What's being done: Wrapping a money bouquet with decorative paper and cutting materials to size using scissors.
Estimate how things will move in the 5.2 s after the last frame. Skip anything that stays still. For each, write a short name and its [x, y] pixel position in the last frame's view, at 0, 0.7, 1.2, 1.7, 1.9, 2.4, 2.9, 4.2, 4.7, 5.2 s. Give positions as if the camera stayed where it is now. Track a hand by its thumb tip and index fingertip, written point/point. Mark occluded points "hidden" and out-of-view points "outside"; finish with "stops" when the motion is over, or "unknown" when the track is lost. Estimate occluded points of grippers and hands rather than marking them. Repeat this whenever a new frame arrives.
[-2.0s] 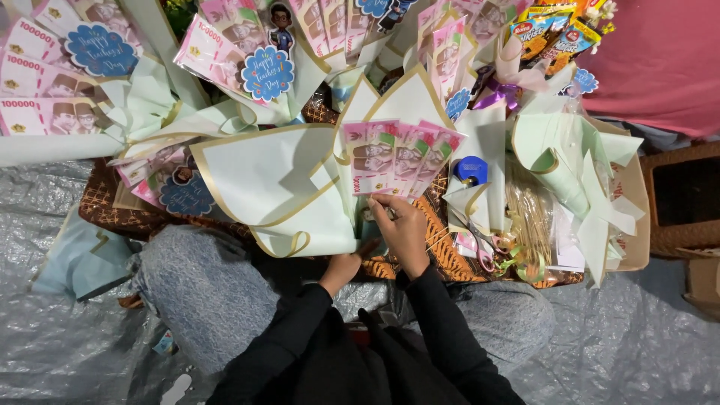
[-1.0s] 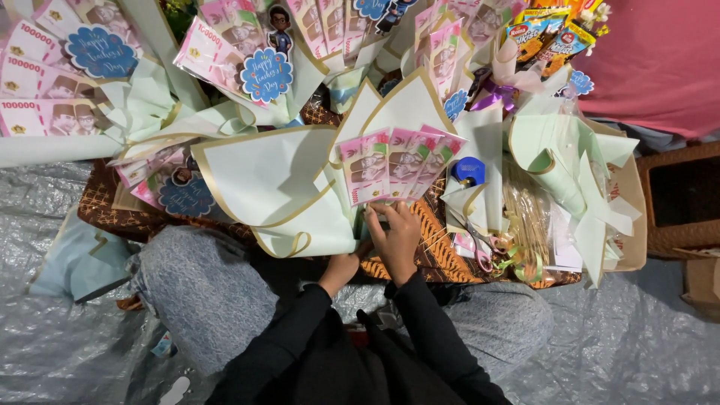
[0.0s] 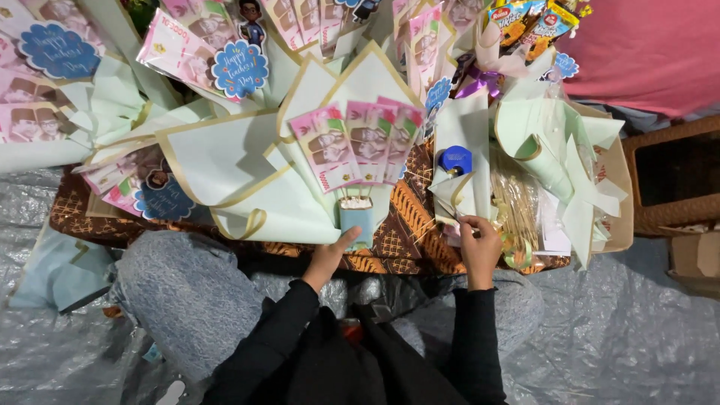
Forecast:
money bouquet with mint wrapping and blue base: [338, 166] [337, 166] [338, 167] [340, 167] [341, 167] [339, 169] [345, 174] stops
pink banknote on a stick: [326, 149] [326, 149] [327, 150] [329, 149] [329, 150] [326, 154] [340, 153] [352, 159] [355, 155] [346, 152]
pink banknote on a stick: [452, 235] [452, 235] [452, 235] [453, 228] [428, 224] [441, 175] [382, 148] [305, 167] [301, 162] [306, 169]
left hand: [361, 234]/[347, 217] [361, 234]/[348, 220] [362, 234]/[350, 220] [362, 234]/[351, 219] [363, 235]/[350, 219] [360, 236]/[346, 221] [347, 235]/[355, 226] [361, 231]/[356, 226] [311, 246]/[310, 238] [348, 239]/[343, 229]
right hand: [464, 223]/[463, 215] [426, 227]/[435, 235] [418, 239]/[426, 245] [421, 240]/[424, 247] [406, 250]/[405, 252] [405, 242]/[406, 241] [371, 206]/[375, 202] [349, 213]/[349, 210] [336, 204]/[340, 198] [339, 209]/[342, 207]

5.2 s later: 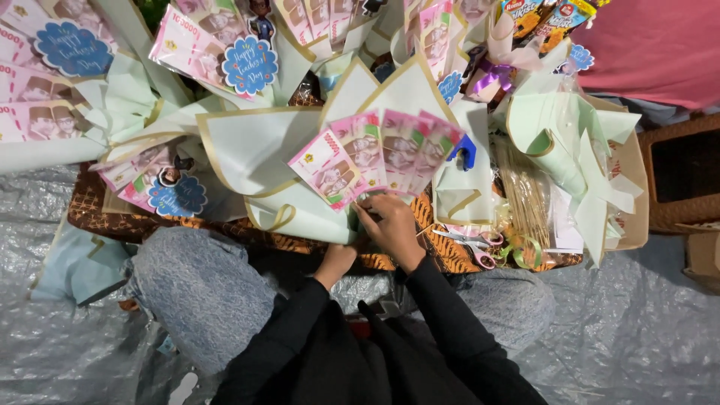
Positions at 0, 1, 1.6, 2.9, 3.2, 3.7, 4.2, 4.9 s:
money bouquet with mint wrapping and blue base: [360, 175] [377, 189] [366, 202] [356, 201] [348, 190] stops
pink banknote on a stick: [363, 150] [372, 164] [351, 171] [343, 167] [331, 158] [335, 163] stops
pink banknote on a stick: [328, 170] [333, 181] [327, 184] [318, 177] [308, 169] stops
left hand: [362, 238]/[357, 227] [386, 262]/[379, 236] [384, 250]/[361, 246] [346, 241]/[350, 260] [338, 236]/[332, 242] [323, 231]/[307, 230] [304, 218]/[280, 215] [305, 215]/[258, 213]
right hand: [357, 208]/[360, 207] [439, 216]/[410, 214] [425, 225]/[432, 215] [400, 251]/[402, 239] [409, 238]/[398, 233] [418, 236]/[414, 247] [428, 220]/[418, 223] [372, 231]/[366, 226]

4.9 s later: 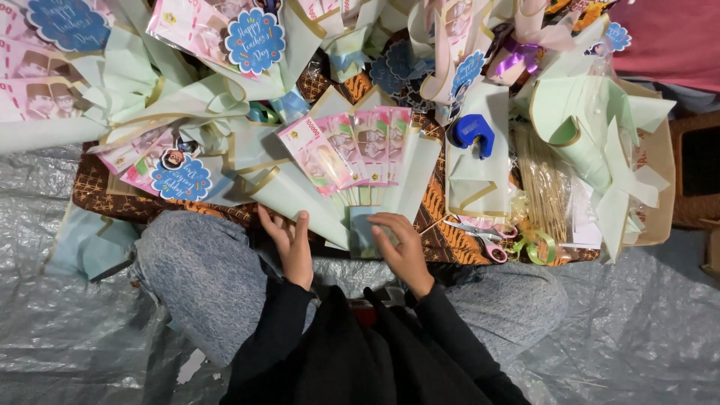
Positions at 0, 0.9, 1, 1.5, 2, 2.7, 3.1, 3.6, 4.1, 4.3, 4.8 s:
money bouquet with mint wrapping and blue base: [356, 183] [352, 183] [352, 183] [350, 184] [351, 184] [352, 182] [361, 182] [384, 193] stops
pink banknote on a stick: [316, 155] [317, 153] [315, 154] [319, 158] [320, 156] [320, 160] [347, 154] stops
pale mint paper sheet with gold border: [478, 155] [478, 155] [478, 155] [478, 155] [478, 155] [478, 155] [478, 155] [482, 160] [558, 104] [584, 106] [570, 98]
left hand: [307, 206]/[260, 201] [311, 212]/[264, 200] [311, 211]/[264, 201] [310, 212]/[268, 202] [312, 214]/[269, 202] [312, 212]/[268, 200] [312, 209]/[268, 197] [322, 203]/[257, 198] [372, 198]/[368, 169] [405, 206]/[406, 181] [552, 163]/[504, 96]
right hand: [378, 224]/[371, 217] [343, 195]/[348, 198] [343, 195]/[347, 198] [344, 198]/[349, 202] [345, 198]/[348, 199] [343, 198]/[347, 200] [376, 202]/[377, 193] [499, 185]/[511, 182] [568, 164]/[572, 170] [609, 163]/[604, 156] [584, 161]/[559, 167]

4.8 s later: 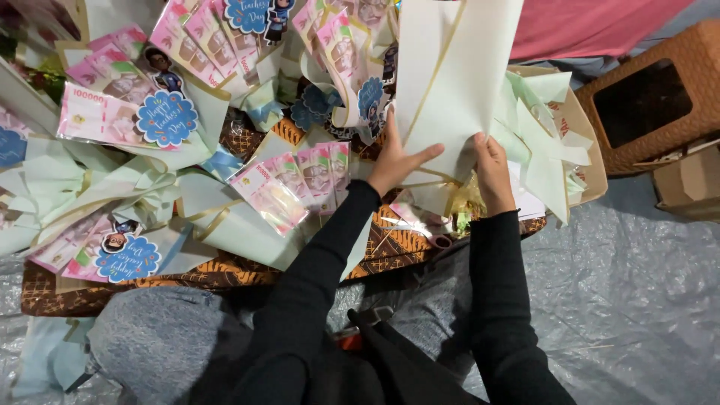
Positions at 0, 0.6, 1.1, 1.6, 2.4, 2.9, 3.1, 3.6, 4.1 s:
pale mint paper sheet with gold border: [452, 88] [379, 83] [349, 105] [345, 143] [291, 188] [295, 197] [305, 203] [328, 206] [330, 196]
left hand: [442, 147]/[393, 101] [403, 122]/[390, 130] [348, 182]/[336, 177] [288, 204]/[273, 199] [237, 184]/[227, 176] [249, 194]/[237, 183] [270, 192]/[253, 176] [317, 209]/[325, 198] [323, 215]/[292, 175]
right hand: [486, 137]/[470, 148] [446, 172]/[438, 171] [493, 129]/[509, 105] [430, 164]/[418, 131] [373, 173]/[366, 149] [357, 196]/[350, 185] [351, 198]/[345, 183] [360, 200]/[349, 188] [361, 193]/[349, 180]

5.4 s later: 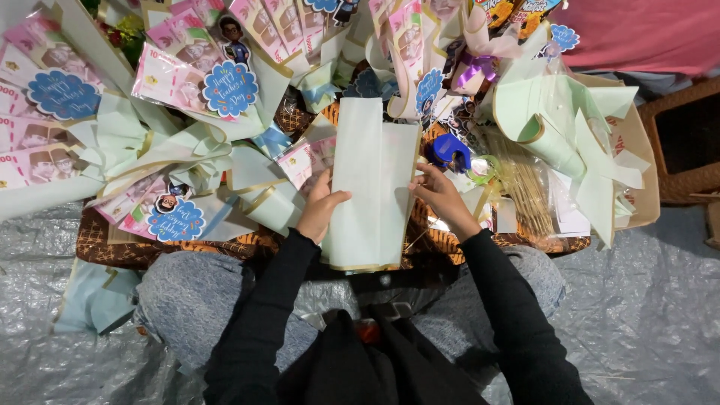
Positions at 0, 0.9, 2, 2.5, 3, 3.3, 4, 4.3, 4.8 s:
pale mint paper sheet with gold border: [372, 187] [378, 195] [380, 195] [373, 191] [372, 190] [372, 190] [368, 182] [373, 234] [378, 226]
left hand: [348, 193]/[337, 166] [360, 186]/[351, 184] [349, 184]/[354, 176] [352, 184]/[350, 185] [343, 178]/[342, 180] [337, 170]/[340, 176] [327, 174]/[340, 172] [299, 174]/[356, 195] [363, 218]/[355, 183]
right hand: [411, 190]/[418, 165] [420, 177]/[417, 169] [396, 205]/[401, 191] [391, 209]/[392, 184] [398, 206]/[398, 180] [397, 199]/[396, 194] [418, 190]/[415, 188] [437, 196]/[430, 200] [372, 166]/[366, 156]

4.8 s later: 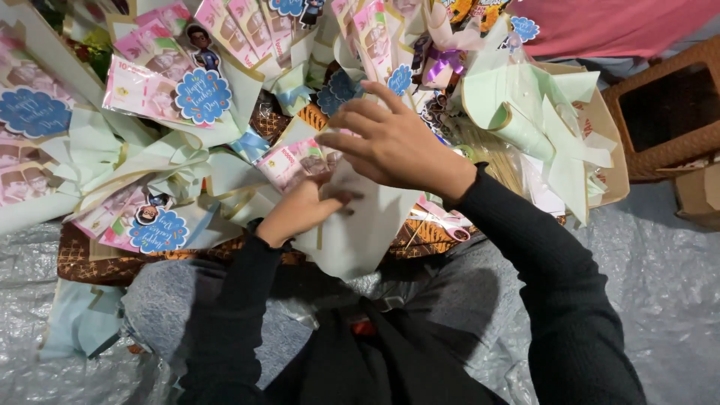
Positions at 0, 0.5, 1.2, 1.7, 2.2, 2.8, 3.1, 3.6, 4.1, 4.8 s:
pale mint paper sheet with gold border: [362, 219] [339, 181] [342, 187] [353, 191] [340, 195] stops
pink-handled scissors: [446, 223] [446, 222] [470, 214] [500, 211] [413, 238] [382, 276] [390, 300] [379, 298] [371, 310] [361, 301]
left hand: [347, 212]/[338, 180] [308, 184]/[292, 184] [318, 188]/[295, 193] [317, 210]/[327, 208] [322, 251]/[302, 225] [387, 289]/[359, 253] [308, 273]/[269, 257] [329, 272]/[333, 273] [334, 269]/[339, 277] [340, 271]/[340, 279]
right hand: [351, 159]/[344, 150] [461, 236]/[455, 225] [467, 219]/[477, 212] [509, 231]/[504, 230] [425, 259]/[417, 250] [404, 283]/[387, 292] [398, 314]/[371, 299] [392, 298]/[369, 319] [379, 322]/[364, 332] [366, 313]/[352, 317]

